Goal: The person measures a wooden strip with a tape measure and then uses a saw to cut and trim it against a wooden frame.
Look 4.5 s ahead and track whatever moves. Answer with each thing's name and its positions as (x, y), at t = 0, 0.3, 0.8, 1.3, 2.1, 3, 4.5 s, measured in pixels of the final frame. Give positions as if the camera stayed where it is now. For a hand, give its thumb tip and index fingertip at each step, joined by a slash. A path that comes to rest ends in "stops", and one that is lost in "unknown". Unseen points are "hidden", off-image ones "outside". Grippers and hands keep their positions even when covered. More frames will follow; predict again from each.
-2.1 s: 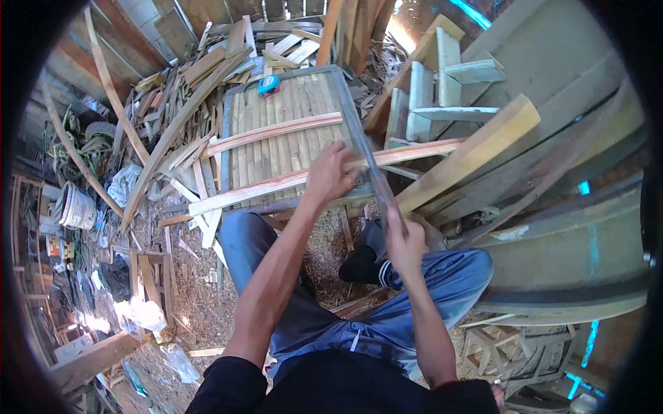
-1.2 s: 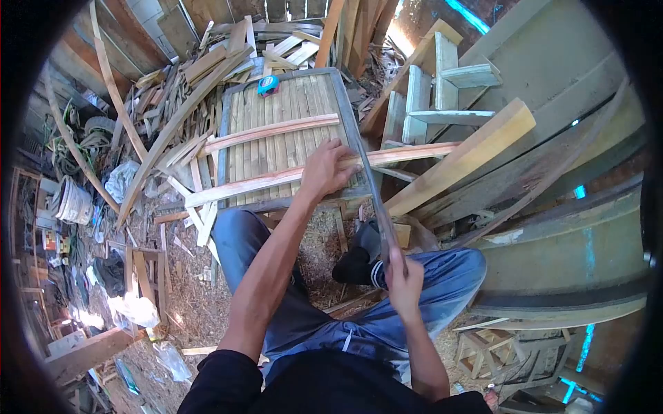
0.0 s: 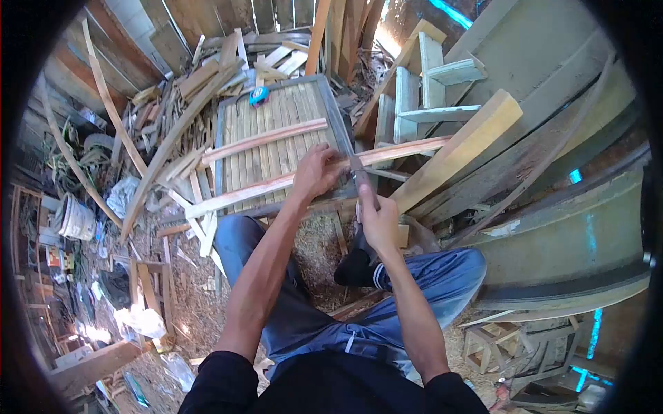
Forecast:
hand saw with wooden handle: (352, 155) (372, 215) (373, 213) (362, 187) (373, 215) (346, 180) (362, 219)
left hand: (342, 171)/(340, 157) (342, 172)/(339, 160) (342, 171)/(339, 160) (343, 171)/(339, 160) (342, 174)/(337, 161) (333, 180)/(330, 166) (330, 164)/(327, 164)
right hand: (367, 192)/(368, 213) (390, 266)/(387, 287) (392, 267)/(391, 287) (375, 222)/(374, 239) (394, 269)/(392, 292) (357, 213)/(359, 233) (381, 269)/(378, 287)

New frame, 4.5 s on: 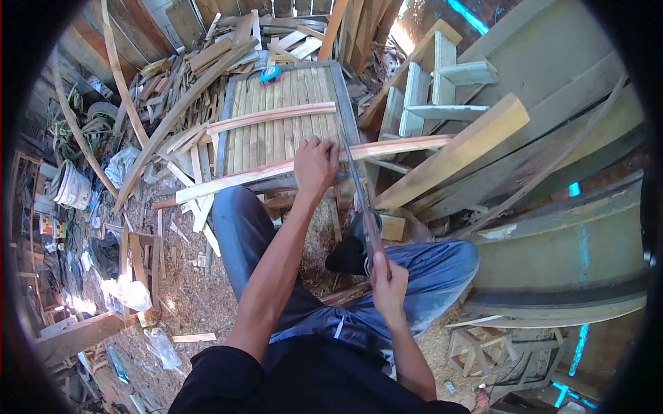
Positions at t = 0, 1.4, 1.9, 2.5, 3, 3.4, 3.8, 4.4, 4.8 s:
hand saw with wooden handle: (363, 203) (360, 179) (365, 177) (362, 177) (378, 184) (376, 200) (376, 189) (368, 160) (378, 202)
long pale wooden strip: (314, 161) (316, 161) (316, 149) (317, 141) (324, 144) (321, 157) stops
left hand: (336, 146)/(333, 146) (335, 158)/(335, 148) (327, 152)/(335, 138) (334, 140)/(334, 138) (347, 148)/(350, 134) (350, 164)/(346, 145) (356, 186)/(346, 144) (352, 184)/(347, 146) (350, 182)/(346, 146)
right hand: (377, 254)/(372, 273) (376, 216)/(368, 237) (380, 217)/(375, 229) (377, 214)/(372, 241) (391, 227)/(383, 251) (390, 245)/(383, 269) (394, 231)/(389, 256) (381, 191)/(378, 210) (392, 244)/(388, 264)

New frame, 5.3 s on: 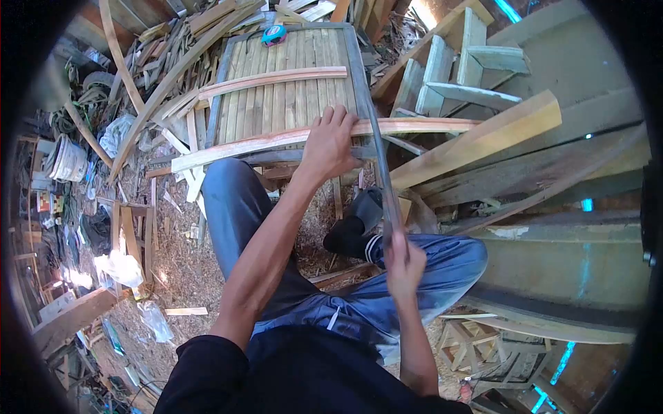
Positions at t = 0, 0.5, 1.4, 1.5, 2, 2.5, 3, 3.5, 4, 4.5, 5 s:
hand saw with wooden handle: (385, 182) (386, 177) (388, 193) (388, 201) (388, 196) (375, 131) (377, 128) (375, 130) (378, 142) (390, 206) (366, 108)
right hand: (398, 234)/(390, 256) (398, 227)/(389, 246) (398, 244)/(391, 258) (398, 258)/(389, 270) (399, 245)/(386, 261) (385, 173)/(377, 202) (389, 166)/(381, 187) (384, 176)/(376, 191) (385, 187)/(377, 210) (400, 262)/(394, 283) (371, 146)/(371, 166)

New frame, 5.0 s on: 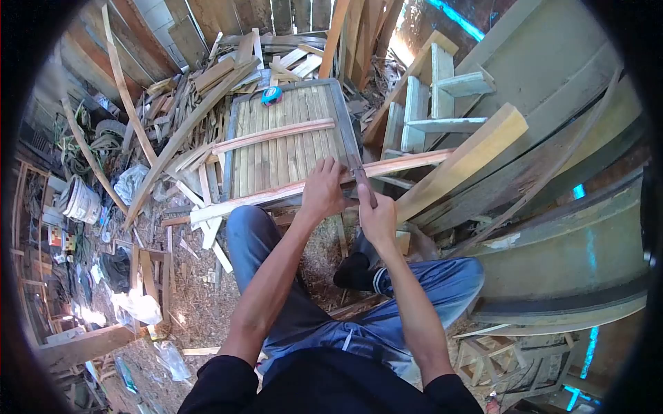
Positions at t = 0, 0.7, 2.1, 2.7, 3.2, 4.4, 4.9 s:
hand saw with wooden handle: (352, 155) (379, 212) (362, 193) (364, 199) (370, 198) (367, 190) (366, 195)
left hand: (349, 196)/(342, 172) (353, 198)/(343, 167) (350, 195)/(339, 164) (343, 181)/(341, 167) (342, 172)/(339, 169) (351, 173)/(341, 171) (352, 173)/(341, 171)
right hand: (359, 185)/(363, 202) (395, 252)/(388, 272) (381, 224)/(379, 234) (375, 239)/(371, 255) (385, 239)/(377, 261) (377, 225)/(374, 245) (375, 234)/(369, 247)

